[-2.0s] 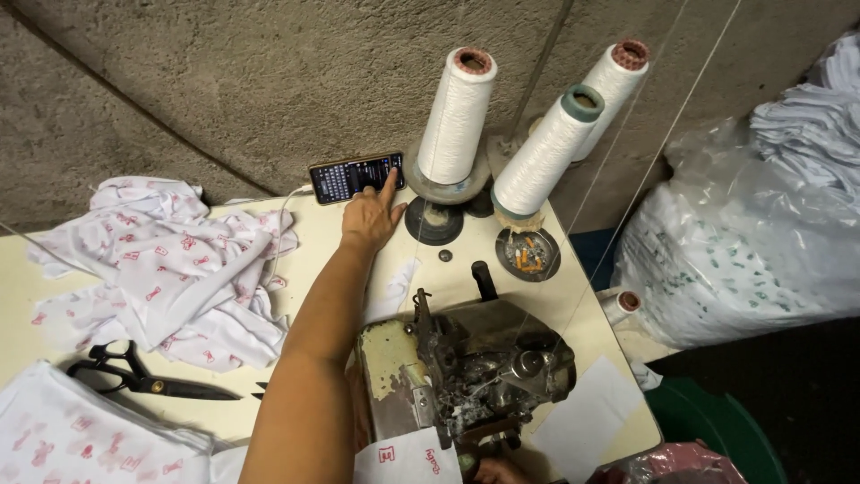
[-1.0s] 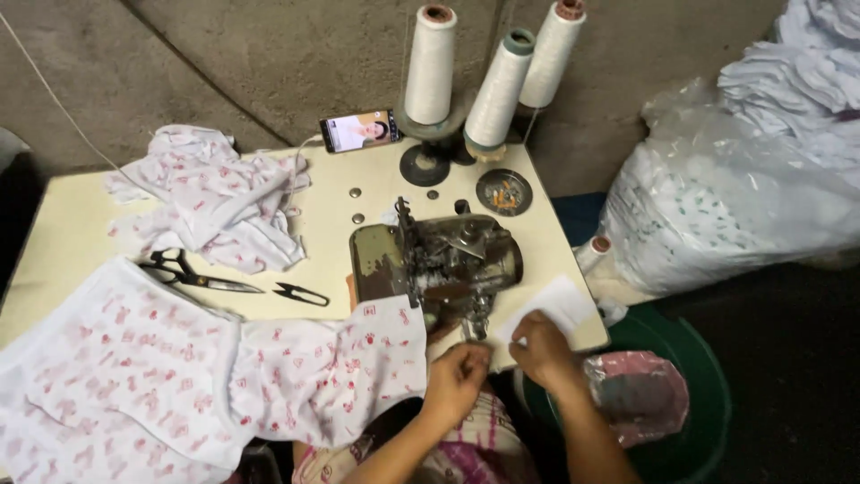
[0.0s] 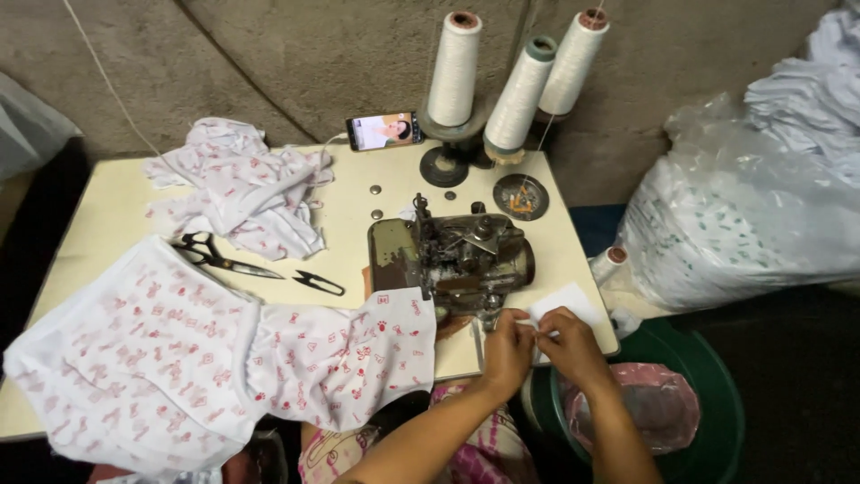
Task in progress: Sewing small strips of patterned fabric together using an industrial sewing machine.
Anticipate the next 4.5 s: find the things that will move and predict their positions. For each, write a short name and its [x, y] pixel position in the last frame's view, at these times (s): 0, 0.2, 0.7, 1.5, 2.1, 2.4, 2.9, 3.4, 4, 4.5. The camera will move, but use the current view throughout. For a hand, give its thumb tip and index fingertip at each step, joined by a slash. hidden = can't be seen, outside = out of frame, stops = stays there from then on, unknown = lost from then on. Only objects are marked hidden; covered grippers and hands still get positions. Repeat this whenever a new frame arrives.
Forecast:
plain white fabric strip: [559, 309] [556, 311] [573, 314] [462, 342] [407, 340] [423, 370] [423, 396] [375, 371] [378, 396] [386, 377]
left hand: [529, 332]/[527, 320] [525, 334]/[530, 328] [520, 349]/[528, 337] [472, 328]/[478, 328] [377, 301]/[366, 302] [391, 360]/[376, 335] [434, 382]/[448, 377] [348, 351]/[356, 344] [393, 392]/[401, 388] [372, 346]/[386, 347]
right hand: [538, 338]/[541, 335] [549, 336]/[548, 337] [627, 292]/[634, 286] [479, 391]/[492, 290] [456, 342]/[442, 334] [460, 365]/[463, 332] [431, 476]/[406, 337] [434, 385]/[426, 382] [445, 416]/[420, 363] [424, 381]/[416, 391]

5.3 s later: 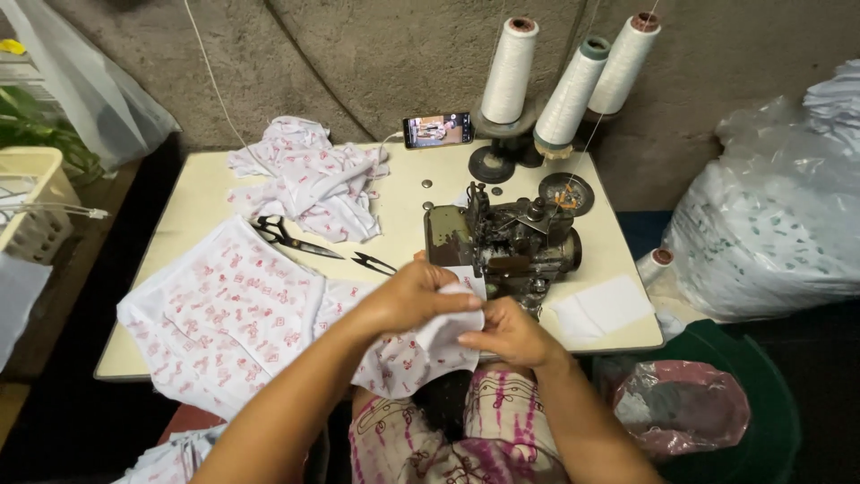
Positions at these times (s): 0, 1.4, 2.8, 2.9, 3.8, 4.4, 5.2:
plain white fabric strip: [454, 323] [476, 326] [474, 356] [474, 355] [474, 333] [479, 331] [474, 302]
red-patterned white fabric piece: [398, 344] [398, 344] [398, 344] [398, 344] [404, 331] [403, 326] [403, 319]
left hand: [478, 303]/[460, 319] [451, 261]/[448, 258] [497, 318]/[478, 280] [498, 315]/[483, 278] [478, 356]/[478, 364] [444, 339]/[463, 302] [485, 314]/[490, 298]
right hand: [458, 344]/[445, 334] [506, 388]/[508, 397] [479, 408]/[475, 408] [479, 406]/[476, 403] [512, 349]/[489, 335] [480, 371]/[481, 356] [501, 318]/[488, 314]

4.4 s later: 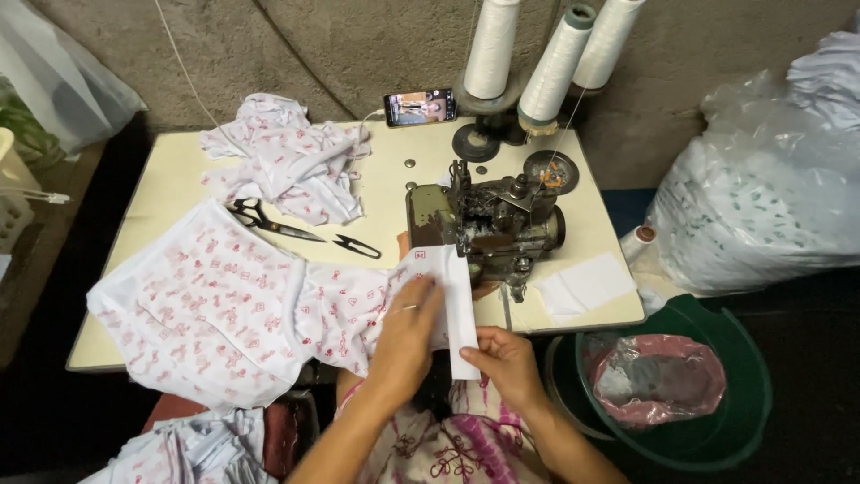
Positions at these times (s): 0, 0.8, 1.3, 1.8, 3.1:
plain white fabric strip: [460, 312] [454, 283] [446, 260] [449, 251] [440, 225]
red-patterned white fabric piece: [379, 309] [377, 302] [371, 291] [383, 291] [375, 271]
left hand: [424, 322]/[443, 284] [465, 295]/[470, 278] [460, 280]/[461, 273] [460, 302]/[462, 303] [462, 280]/[462, 276]
right hand: [462, 352]/[463, 337] [481, 299]/[469, 295] [478, 295]/[465, 291] [484, 288]/[465, 284] [487, 315]/[492, 285]

